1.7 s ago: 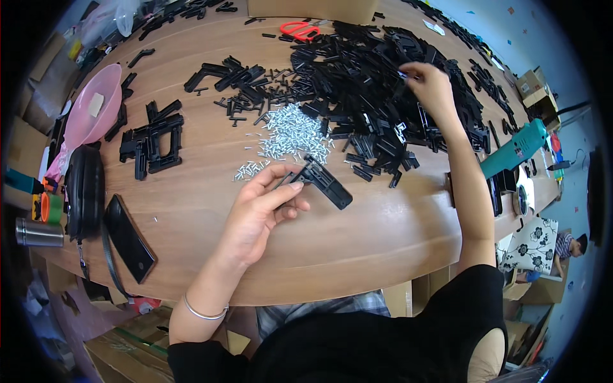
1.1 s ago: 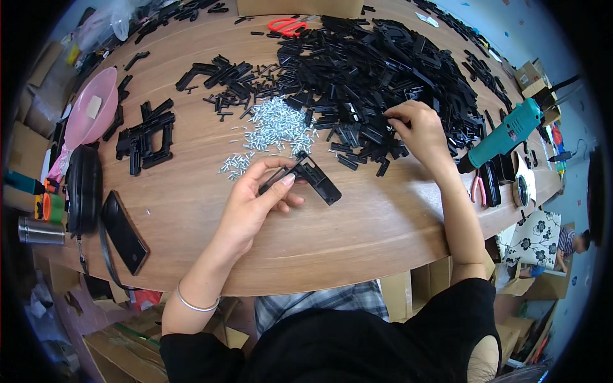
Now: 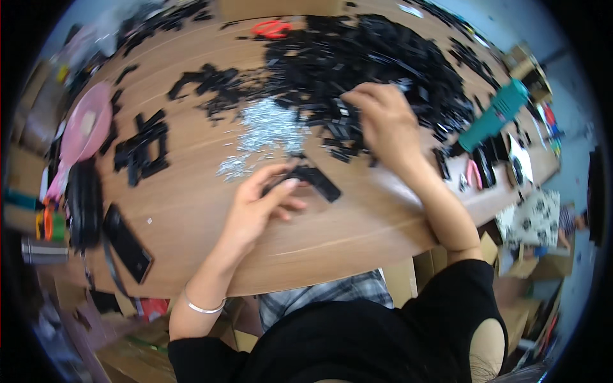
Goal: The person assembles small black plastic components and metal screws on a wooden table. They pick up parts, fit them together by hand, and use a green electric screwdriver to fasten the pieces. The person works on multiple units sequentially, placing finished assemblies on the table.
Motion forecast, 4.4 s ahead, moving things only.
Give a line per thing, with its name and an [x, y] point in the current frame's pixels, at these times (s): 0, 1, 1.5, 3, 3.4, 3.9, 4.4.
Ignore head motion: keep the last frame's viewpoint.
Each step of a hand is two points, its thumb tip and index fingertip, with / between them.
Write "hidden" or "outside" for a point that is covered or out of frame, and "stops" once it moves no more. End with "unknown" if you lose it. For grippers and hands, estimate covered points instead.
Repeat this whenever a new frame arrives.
black L-shaped plastic shell: [306, 176] [308, 182] [318, 187] [264, 190] [296, 185] [193, 217] [193, 217]
small black plastic insert: hidden [420, 126] [320, 153] hidden hidden hidden hidden
left hand: [292, 180]/[295, 169] [304, 188]/[306, 177] [306, 193]/[308, 179] [290, 191]/[289, 163] [292, 194]/[291, 168] [171, 190]/[165, 184] [145, 135]/[129, 134]
right hand: [369, 116]/[356, 101] [423, 133]/[423, 123] [338, 153]/[332, 142] [303, 189]/[297, 180] [317, 181]/[312, 164] [422, 134]/[420, 124] [425, 119]/[425, 110]

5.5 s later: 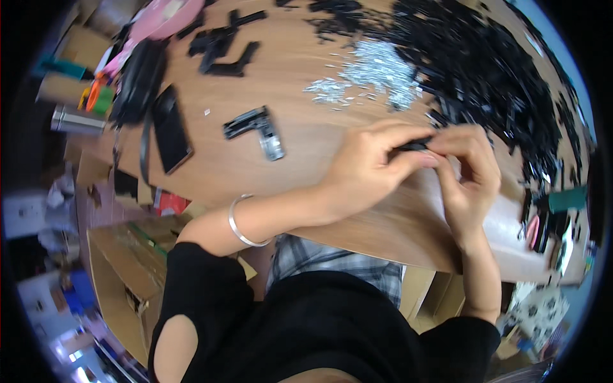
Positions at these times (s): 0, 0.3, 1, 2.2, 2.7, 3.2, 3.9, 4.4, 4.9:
black L-shaped plastic shell: [414, 146] [437, 134] [435, 148] [218, 93] [228, 97] stops
black L-shaped plastic shell: hidden hidden hidden hidden [359, 52] [399, 106] [433, 158] [424, 152] [428, 141]
small black plastic insert: hidden hidden hidden hidden hidden [500, 147] [446, 156] [436, 153] hidden
left hand: [424, 162]/[426, 133] [443, 159]/[437, 119] [437, 157]/[439, 131] [206, 58]/[209, 59] [384, 72]/[385, 61] [416, 124]/[415, 93] [426, 160]/[441, 142] [447, 172]/[448, 136] [450, 161]/[441, 95]
right hand: [434, 153]/[439, 150] [450, 139]/[449, 129] [440, 143]/[433, 127] [524, 151]/[524, 147] [513, 143]/[511, 132] [503, 153]/[509, 145] [457, 162]/[461, 149] [446, 156]/[451, 152] [448, 149]/[448, 126]

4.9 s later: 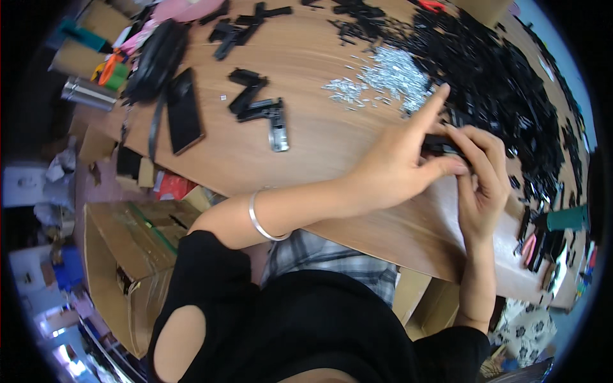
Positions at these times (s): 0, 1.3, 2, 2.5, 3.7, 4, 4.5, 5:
black L-shaped plastic shell: [439, 146] [260, 47] stops
black L-shaped plastic shell: hidden [229, 34] [441, 116] [431, 149] [431, 155] [422, 192] [347, 195] [276, 151]
small black plastic insert: hidden hidden [508, 144] [429, 144] hidden hidden hidden hidden
left hand: [458, 166]/[454, 104] [229, 49]/[219, 36] [422, 111]/[422, 108] [422, 150]/[435, 133] [445, 170]/[446, 127] [402, 136]/[402, 127] [261, 47]/[256, 40] [241, 21]/[245, 12]
right hand: [457, 156]/[458, 133] [545, 163]/[546, 154] [512, 151]/[512, 141] [446, 151]/[447, 138] [435, 160]/[435, 141] [432, 172]/[444, 123] [361, 223]/[339, 206] [298, 179]/[277, 161]

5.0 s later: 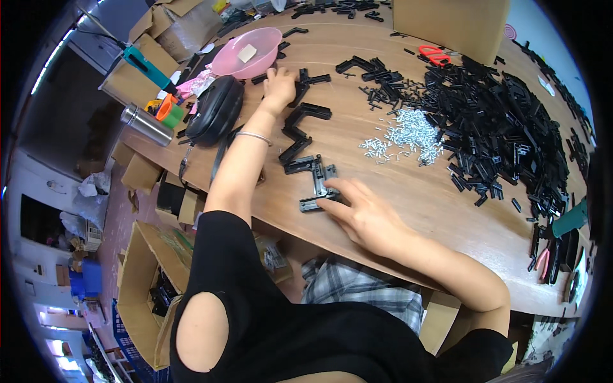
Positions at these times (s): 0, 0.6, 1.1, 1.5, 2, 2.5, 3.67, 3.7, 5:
black L-shaped plastic shell: [295, 91] [310, 58] [469, 171] [451, 190] [444, 196] [439, 242] [437, 191] [437, 191] [329, 147]
small black plastic insert: hidden hidden hidden [498, 156] [458, 164] [418, 172] [445, 192] [444, 192] hidden
left hand: [288, 85]/[291, 77] [294, 76]/[297, 68] [439, 168]/[450, 169] [438, 187]/[443, 180] [436, 195]/[444, 188] [433, 235]/[440, 232] [444, 204]/[450, 183] [443, 203]/[449, 183] [324, 131]/[311, 129]
right hand: [342, 216]/[326, 202] [519, 213]/[523, 199] [531, 218]/[529, 203] [508, 163]/[504, 153] [476, 176]/[474, 162] [421, 181]/[426, 170] [453, 197]/[456, 192] [453, 197]/[455, 191] [442, 212]/[441, 188]

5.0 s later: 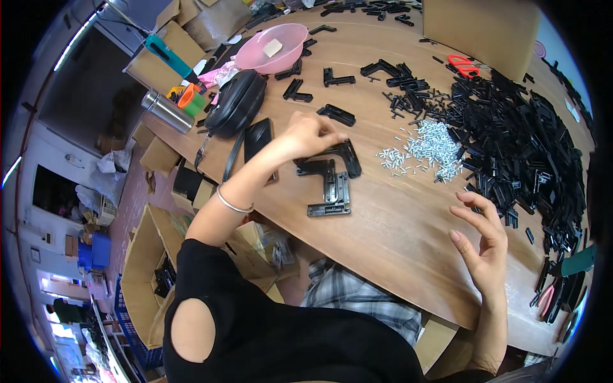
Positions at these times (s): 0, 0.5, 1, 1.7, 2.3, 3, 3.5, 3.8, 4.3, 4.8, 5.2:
black L-shaped plastic shell: [295, 92] [285, 91] [419, 155] [462, 220] [466, 217] [470, 226] [473, 225] [463, 225] [461, 220] [465, 217] [418, 212]
small black plastic insert: hidden hidden hidden hidden hidden [542, 227] [523, 203] [464, 220] [469, 221] hidden hidden
left hand: [342, 134]/[329, 129] [291, 92]/[270, 85] [423, 147]/[413, 123] [458, 217]/[461, 206] [457, 214]/[458, 204] [458, 217]/[461, 212] [462, 217]/[464, 211] [459, 226]/[469, 214] [468, 243]/[476, 208] [475, 230]/[479, 204] [437, 220]/[430, 163]
right hand: [453, 236]/[456, 210] [506, 197]/[505, 188] [554, 235]/[552, 232] [553, 239]/[552, 233] [549, 231]/[551, 231] [545, 230]/[548, 223] [526, 207]/[528, 200] [472, 224]/[476, 216] [471, 226]/[478, 219] [476, 222]/[480, 215] [435, 215]/[430, 192]

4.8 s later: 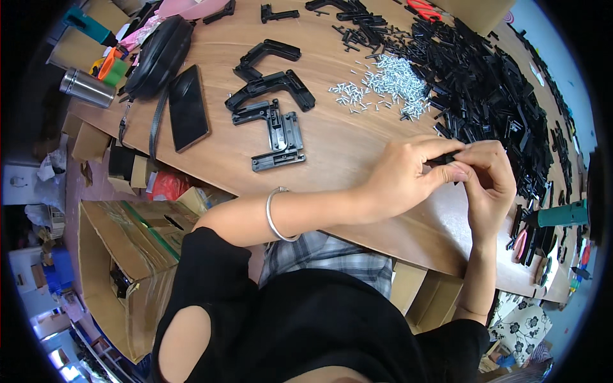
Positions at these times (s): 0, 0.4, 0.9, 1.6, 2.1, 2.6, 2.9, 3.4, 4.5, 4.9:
black L-shaped plastic shell: [444, 160] [399, 154] [319, 170] [309, 209] [234, 93] stops
black L-shaped plastic shell: [277, 13] [277, 13] [277, 13] [277, 13] [270, 1] [323, 80] [392, 157] [412, 221] [390, 253] [387, 247]
small black plastic insert: hidden hidden hidden hidden hidden hidden hidden [515, 192] [397, 255] hidden
left hand: [459, 174]/[459, 147] [425, 164]/[408, 96] [306, 178]/[316, 147] [288, 211]/[304, 189] [225, 98]/[229, 93] [325, 101]/[338, 86] [381, 181]/[386, 155] [400, 225]/[404, 203] [395, 267]/[405, 238] [392, 273]/[393, 208]
right hand: [456, 165]/[461, 158] [419, 158]/[415, 129] [312, 39]/[306, 29] [317, 15]/[308, 11] [275, 18]/outside [354, 152]/[362, 131] [520, 199]/[520, 191] [514, 198]/[519, 183] [405, 262]/[408, 257] [391, 258]/[401, 238]

